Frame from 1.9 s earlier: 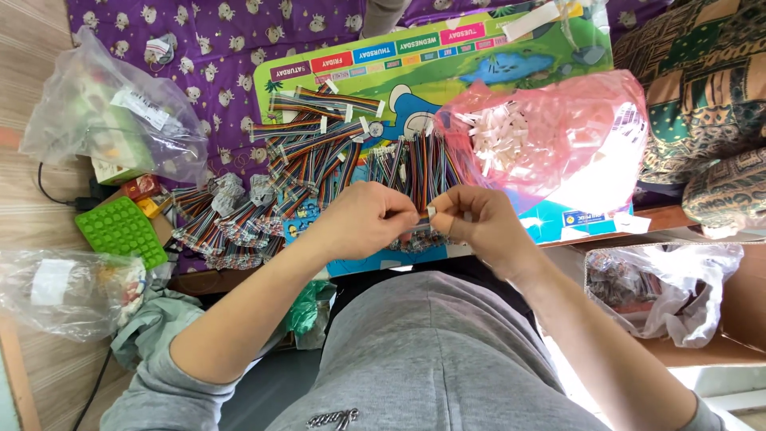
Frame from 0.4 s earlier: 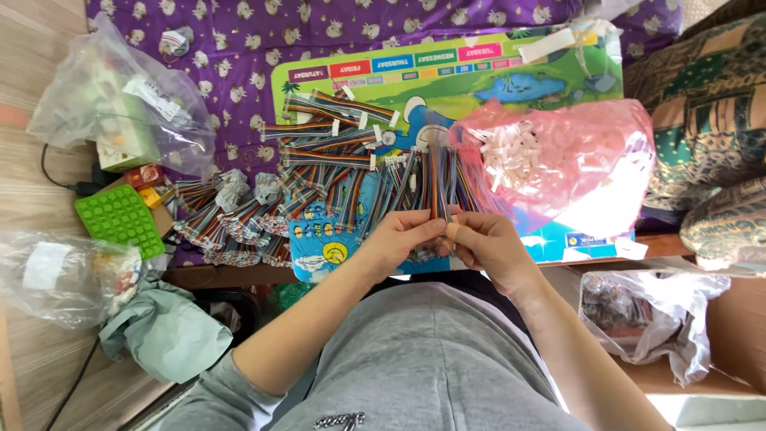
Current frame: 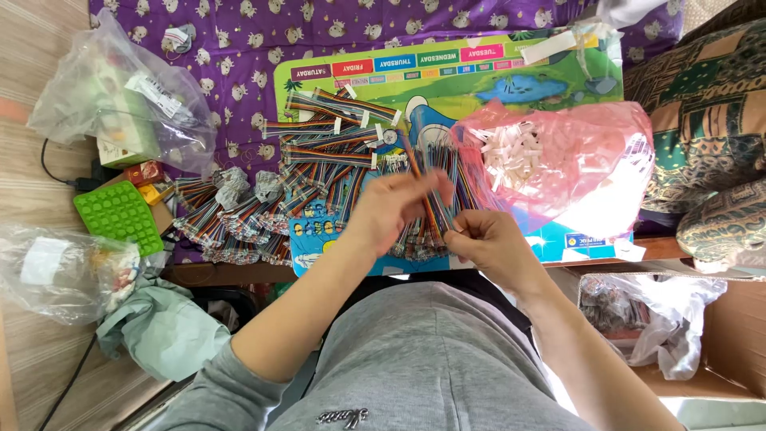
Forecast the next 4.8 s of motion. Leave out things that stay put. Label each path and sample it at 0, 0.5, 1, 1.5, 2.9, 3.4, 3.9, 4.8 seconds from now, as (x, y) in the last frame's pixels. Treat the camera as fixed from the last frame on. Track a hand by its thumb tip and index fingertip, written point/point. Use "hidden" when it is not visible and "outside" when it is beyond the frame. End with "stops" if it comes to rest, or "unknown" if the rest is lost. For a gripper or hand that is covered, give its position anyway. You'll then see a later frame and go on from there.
multicolored ribbon cable: (424, 186) (430, 206) (426, 242) (427, 239) (403, 241) (399, 229) (400, 234) (389, 228)
left hand: (439, 178)/(450, 181) (430, 145)/(444, 146) (464, 200)/(457, 216) (463, 203)/(458, 212) (445, 227)/(452, 222) (445, 224)/(450, 223) (456, 230)/(460, 229) (450, 230)/(451, 232)
right hand: (446, 234)/(451, 242) (451, 259)/(445, 263) (451, 173)/(444, 179) (448, 174)/(443, 176) (453, 227)/(445, 211) (460, 224)/(452, 207) (459, 213)/(441, 189) (478, 218)/(465, 206)

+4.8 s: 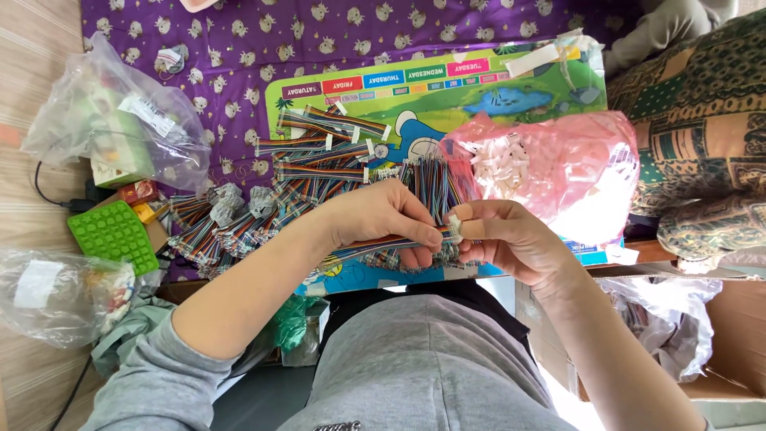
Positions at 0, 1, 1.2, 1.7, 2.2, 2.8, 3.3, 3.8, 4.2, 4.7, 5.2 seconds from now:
multicolored ribbon cable: (381, 244) (377, 245) (377, 248) (375, 254) (398, 245) (421, 222) (420, 219) (332, 148) stops
multicolored ribbon cable: hidden hidden hidden hidden hidden hidden hidden hidden hidden (419, 190) (432, 146)
small white plastic connector: (454, 224) (451, 228) (450, 230) (450, 230) (446, 230) (450, 220) (437, 217) (368, 125) stops
handful of white plastic connectors: hidden hidden hidden hidden hidden hidden hidden hidden (486, 149) (506, 170) (466, 224)
left hand: (439, 245)/(441, 247) (436, 244)/(437, 249) (437, 245)/(439, 249) (438, 247)/(439, 253) (440, 244)/(438, 258) (435, 224)/(432, 244) (426, 223)/(427, 238) (392, 189)/(395, 174) (438, 257)/(436, 223) (403, 215)/(408, 197) (438, 215)/(445, 209)
right hand: (468, 231)/(455, 219) (465, 232)/(454, 224) (462, 235)/(452, 227) (455, 241)/(452, 230) (444, 240)/(443, 231) (446, 228)/(445, 220) (438, 224)/(433, 217) (465, 163)/(489, 148) (475, 150)/(490, 152) (515, 148)/(501, 139) (447, 192)/(429, 198)

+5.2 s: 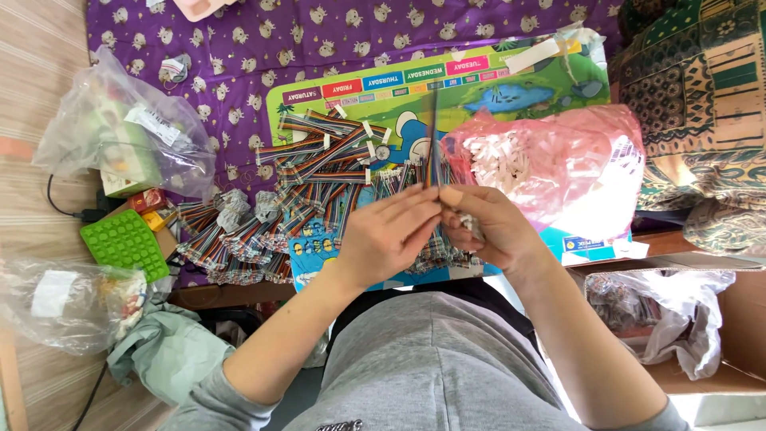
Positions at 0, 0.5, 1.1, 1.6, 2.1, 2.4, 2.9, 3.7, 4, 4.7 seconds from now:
multicolored ribbon cable: (431, 146) (412, 168) (419, 211) (414, 250) (416, 254) (413, 258) (413, 259) (403, 237) (393, 245) (396, 253)
handful of white plastic connectors: (468, 223) (460, 227) (467, 225) (473, 223) (479, 220) (479, 224) (482, 228) (449, 226) (462, 213) (455, 234)
left hand: (438, 216)/(445, 210) (426, 192)/(440, 192) (418, 152)/(432, 156) (449, 215)/(444, 222) (445, 215)/(443, 220) (446, 220)/(442, 221) (447, 224)/(445, 224) (433, 214)/(439, 219) (425, 212)/(432, 214) (432, 229)/(440, 231)
right hand: (448, 192)/(430, 198) (430, 228)/(429, 236) (443, 252)/(427, 248) (446, 179)/(438, 197) (456, 177)/(445, 200) (462, 185)/(450, 207) (461, 189)/(451, 205) (430, 193)/(425, 195) (469, 193)/(434, 175) (440, 198)/(420, 201)

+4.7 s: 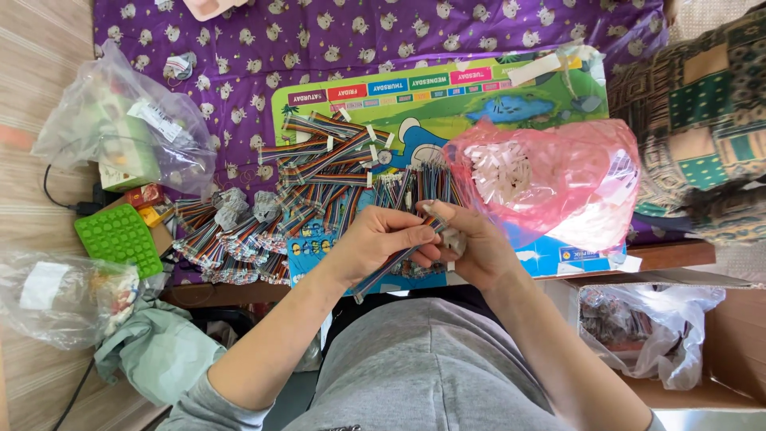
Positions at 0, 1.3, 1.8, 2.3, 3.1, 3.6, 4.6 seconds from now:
multicolored ribbon cable: (395, 257) (378, 247) (372, 245) (371, 245) (371, 247) (372, 249) (376, 251)
handful of white plastic connectors: (454, 241) (494, 245) (492, 247) (492, 249) (492, 252) (488, 256) (489, 244)
left hand: (432, 235)/(439, 237) (434, 246)/(433, 252) (432, 245)/(431, 252) (431, 245)/(432, 251) (430, 246)/(433, 253) stops
right hand: (440, 205)/(420, 208) (462, 232)/(449, 220) (461, 233)/(448, 218) (458, 235)/(448, 219) (457, 238)/(447, 227) (455, 239)/(446, 230) (459, 242)/(455, 235)

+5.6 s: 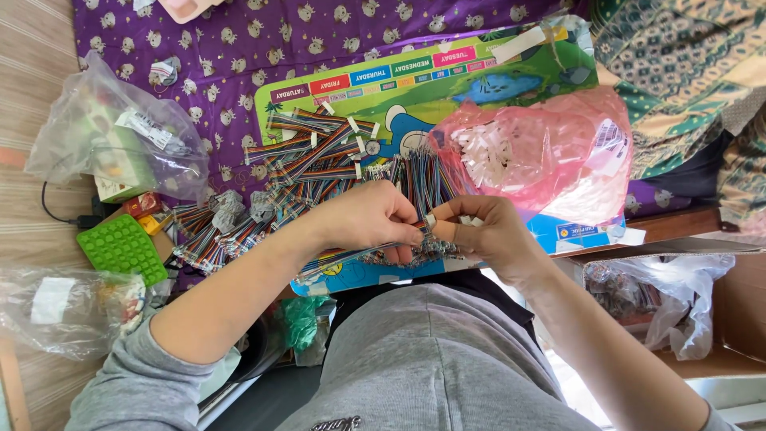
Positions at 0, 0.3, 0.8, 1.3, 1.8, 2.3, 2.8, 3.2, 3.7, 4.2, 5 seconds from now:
multicolored ribbon cable: (363, 250) (363, 252) (369, 252) (390, 235) (400, 231) (401, 215) (399, 217) (400, 217) (327, 151) stops
small white plastic connector: (431, 220) (433, 220) (431, 215) (425, 215) (420, 224) (424, 213) (429, 212) (421, 209) (363, 144) stops
handful of white plastic connectors: (472, 223) (481, 236) (473, 228) (466, 221) (457, 228) (462, 220) (466, 218) (459, 219) (481, 201) (485, 209) (472, 251)
left hand: (417, 240)/(418, 252) (422, 240)/(421, 253) (419, 230)/(420, 245) (410, 230)/(411, 249) (404, 230)/(405, 254) (406, 220)/(400, 237) (403, 229)/(397, 240) (409, 226)/(406, 234) (418, 214)/(407, 212) (440, 228)/(443, 220) (437, 203)/(450, 200)
right hand: (435, 228)/(434, 222) (442, 226)/(438, 226) (439, 222)/(436, 219) (431, 223)/(429, 221) (417, 227)/(421, 224) (428, 219)/(428, 219) (433, 216)/(432, 215) (426, 215)/(424, 214) (489, 155)/(466, 179) (472, 174)/(459, 178) (451, 220)/(444, 235)

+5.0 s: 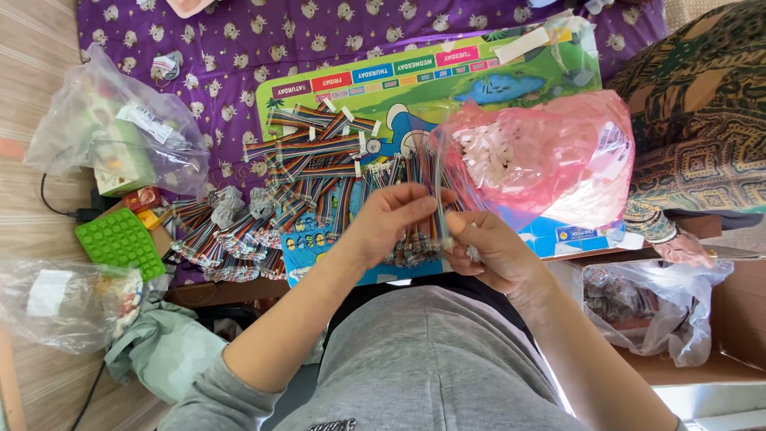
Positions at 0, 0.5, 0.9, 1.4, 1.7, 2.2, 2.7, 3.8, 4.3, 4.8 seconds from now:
multicolored ribbon cable: (439, 192) (417, 152) (406, 169) (401, 189) (429, 239) (427, 239) (423, 250) (407, 252) (407, 239) (411, 246)
handful of white plastic connectors: (470, 251) (473, 224) (474, 228) (470, 243) (494, 204) (494, 216) (492, 212) (477, 226) (478, 230) (472, 237)
left hand: (437, 203)/(449, 200) (441, 209)/(449, 201) (431, 188)/(441, 177) (388, 133)/(402, 128) (454, 210)/(455, 213) (454, 210)/(454, 218) (453, 217)/(454, 226) (445, 220)/(448, 226) (437, 214)/(443, 217) (440, 226)/(446, 227)
right hand: (450, 220)/(442, 235) (434, 224)/(435, 228) (436, 228)/(435, 230) (432, 248)/(432, 253) (452, 180)/(442, 188) (460, 186)/(450, 197) (454, 189)/(447, 201) (449, 182)/(442, 201) (476, 193)/(436, 189) (451, 217)/(441, 202)

